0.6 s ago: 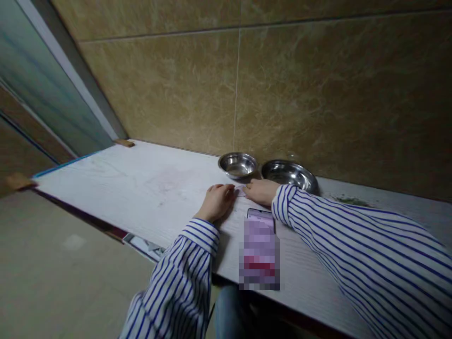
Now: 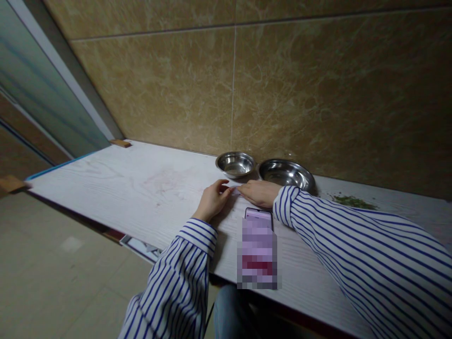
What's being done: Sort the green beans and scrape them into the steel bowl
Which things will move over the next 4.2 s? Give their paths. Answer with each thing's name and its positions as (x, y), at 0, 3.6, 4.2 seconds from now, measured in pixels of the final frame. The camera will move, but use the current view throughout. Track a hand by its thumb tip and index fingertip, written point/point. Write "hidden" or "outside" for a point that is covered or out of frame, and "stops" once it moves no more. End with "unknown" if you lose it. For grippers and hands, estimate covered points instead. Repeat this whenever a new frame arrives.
large steel bowl: (287, 175) hidden (340, 184)
clear semicircular plastic scraper: (234, 186) (363, 152) outside
right hand: (240, 196)/(239, 198) (363, 150)/(373, 152) outside

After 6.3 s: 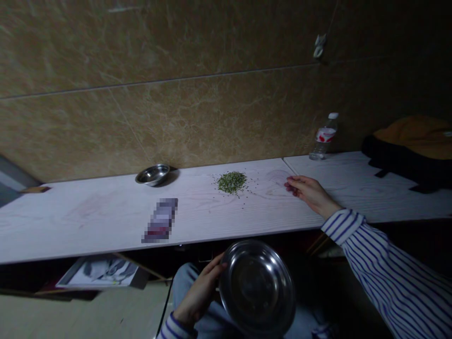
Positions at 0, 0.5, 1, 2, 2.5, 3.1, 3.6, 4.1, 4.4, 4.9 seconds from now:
large steel bowl: (257, 288) (248, 274) (242, 263) (244, 261) (242, 262) (249, 261) stops
clear semicircular plastic scraper: (278, 178) (284, 174) (277, 167) (265, 172) (265, 176) (262, 180) (260, 182) (259, 187) (258, 189) (254, 193)
right hand: (285, 181)/(287, 181) (289, 175)/(292, 175) (283, 169)/(284, 169) (268, 172)/(270, 174) (269, 177)/(270, 177) (267, 181)/(267, 181) (265, 183)/(266, 184) (264, 187)/(265, 188) (264, 189)/(266, 189) (260, 194)/(261, 194)

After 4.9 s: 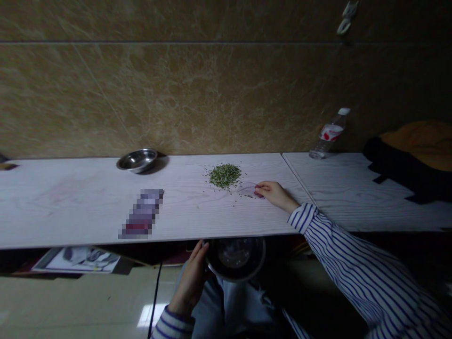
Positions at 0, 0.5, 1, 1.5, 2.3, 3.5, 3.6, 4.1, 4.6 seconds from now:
large steel bowl: (237, 257) (235, 257) (233, 257) (230, 257) (232, 256) (230, 258) stops
clear semicircular plastic scraper: (248, 189) (241, 186) (241, 185) (237, 188) (251, 185) (233, 192) (230, 193) (228, 207) (226, 227)
small batch of green beans: (247, 197) (243, 200) (243, 200) (243, 200) (243, 200) (243, 200) (243, 200) (231, 216) (229, 236)
left hand: (208, 244)/(205, 235) (207, 244)/(204, 236) (204, 243)/(202, 235) (202, 243)/(201, 235) (204, 243)/(199, 235) (201, 246)/(199, 236) stops
right hand: (254, 191)/(254, 191) (247, 188)/(248, 188) (246, 187)/(246, 187) (243, 188)/(243, 188) (255, 187)/(255, 186) (238, 192)/(239, 193) (236, 194)/(237, 194) (234, 206)/(234, 207) (234, 225)/(232, 225)

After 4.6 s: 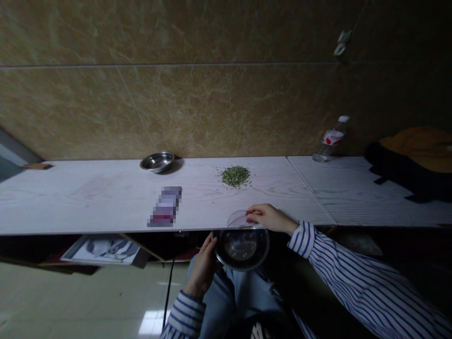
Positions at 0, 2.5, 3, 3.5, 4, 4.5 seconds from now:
large steel bowl: (242, 248) hidden hidden (219, 248) stops
clear semicircular plastic scraper: (239, 219) (218, 163) (213, 164) (210, 172) (211, 170) (210, 176)
right hand: (246, 217)/(244, 219) (218, 162)/(220, 162) (216, 165)/(217, 163) (214, 171)/(214, 170) (215, 170)/(216, 169) (213, 176)/(214, 176)

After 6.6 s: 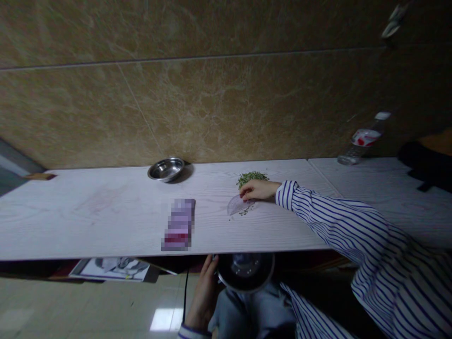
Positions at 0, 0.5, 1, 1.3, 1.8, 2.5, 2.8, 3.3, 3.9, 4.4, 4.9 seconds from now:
large steel bowl: (246, 270) (246, 271) (250, 272) (251, 272) (253, 273) (254, 272) (255, 271) (255, 271) (253, 271) (249, 273) (248, 272)
clear semicircular plastic scraper: (237, 204) (228, 215) (242, 194) (246, 196) (248, 205) (270, 207) (268, 209) (270, 213) (267, 214) (264, 216) (261, 213)
left hand: (217, 256)/(212, 249) (218, 259)/(213, 250) (221, 258)/(217, 250) (221, 258)/(216, 249) (223, 259)/(218, 249) (225, 259)/(220, 248) (225, 260)/(220, 249) (225, 260)/(219, 249) (223, 262)/(219, 250) (220, 266)/(215, 254) (218, 265)/(215, 253)
right hand: (242, 200)/(240, 201) (234, 209)/(230, 210) (249, 191)/(244, 191) (254, 193)/(248, 193) (256, 202)/(250, 201) (280, 207)/(276, 205) (280, 211)/(275, 210) (279, 213)/(275, 212) (277, 214)/(273, 213) (273, 215)/(270, 214) (271, 214)/(267, 212)

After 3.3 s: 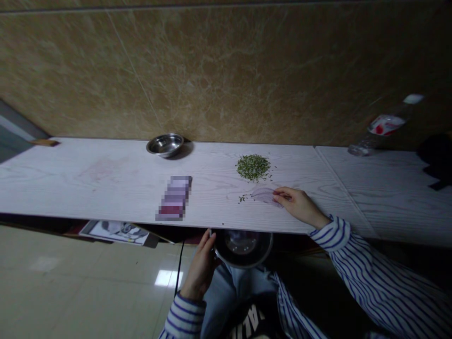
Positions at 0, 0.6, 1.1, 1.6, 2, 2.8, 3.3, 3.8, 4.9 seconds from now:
large steel bowl: (243, 247) (241, 247) (238, 248) (236, 247) (236, 248) (239, 248) (231, 248) stops
clear semicircular plastic scraper: (265, 196) (263, 197) (259, 198) (256, 195) (252, 196) (247, 201) (230, 214) (249, 211) (261, 199)
small batch of green beans: (243, 199) (243, 199) (242, 199) (242, 199) (242, 202) (239, 211) (232, 224) hidden hidden
left hand: (215, 234)/(212, 224) (214, 236)/(212, 226) (210, 239)/(208, 228) (209, 238)/(207, 228) (209, 239)/(207, 228) (211, 239)/(210, 228) (205, 244)/(202, 232) (205, 244)/(204, 232) (209, 240)/(208, 230)
right hand: (274, 196)/(271, 196) (273, 198)/(268, 197) (268, 198)/(265, 197) (266, 197)/(262, 195) (262, 195)/(258, 194) (256, 201)/(253, 199) (241, 214)/(237, 213) (259, 211)/(256, 209) (265, 200)/(267, 198)

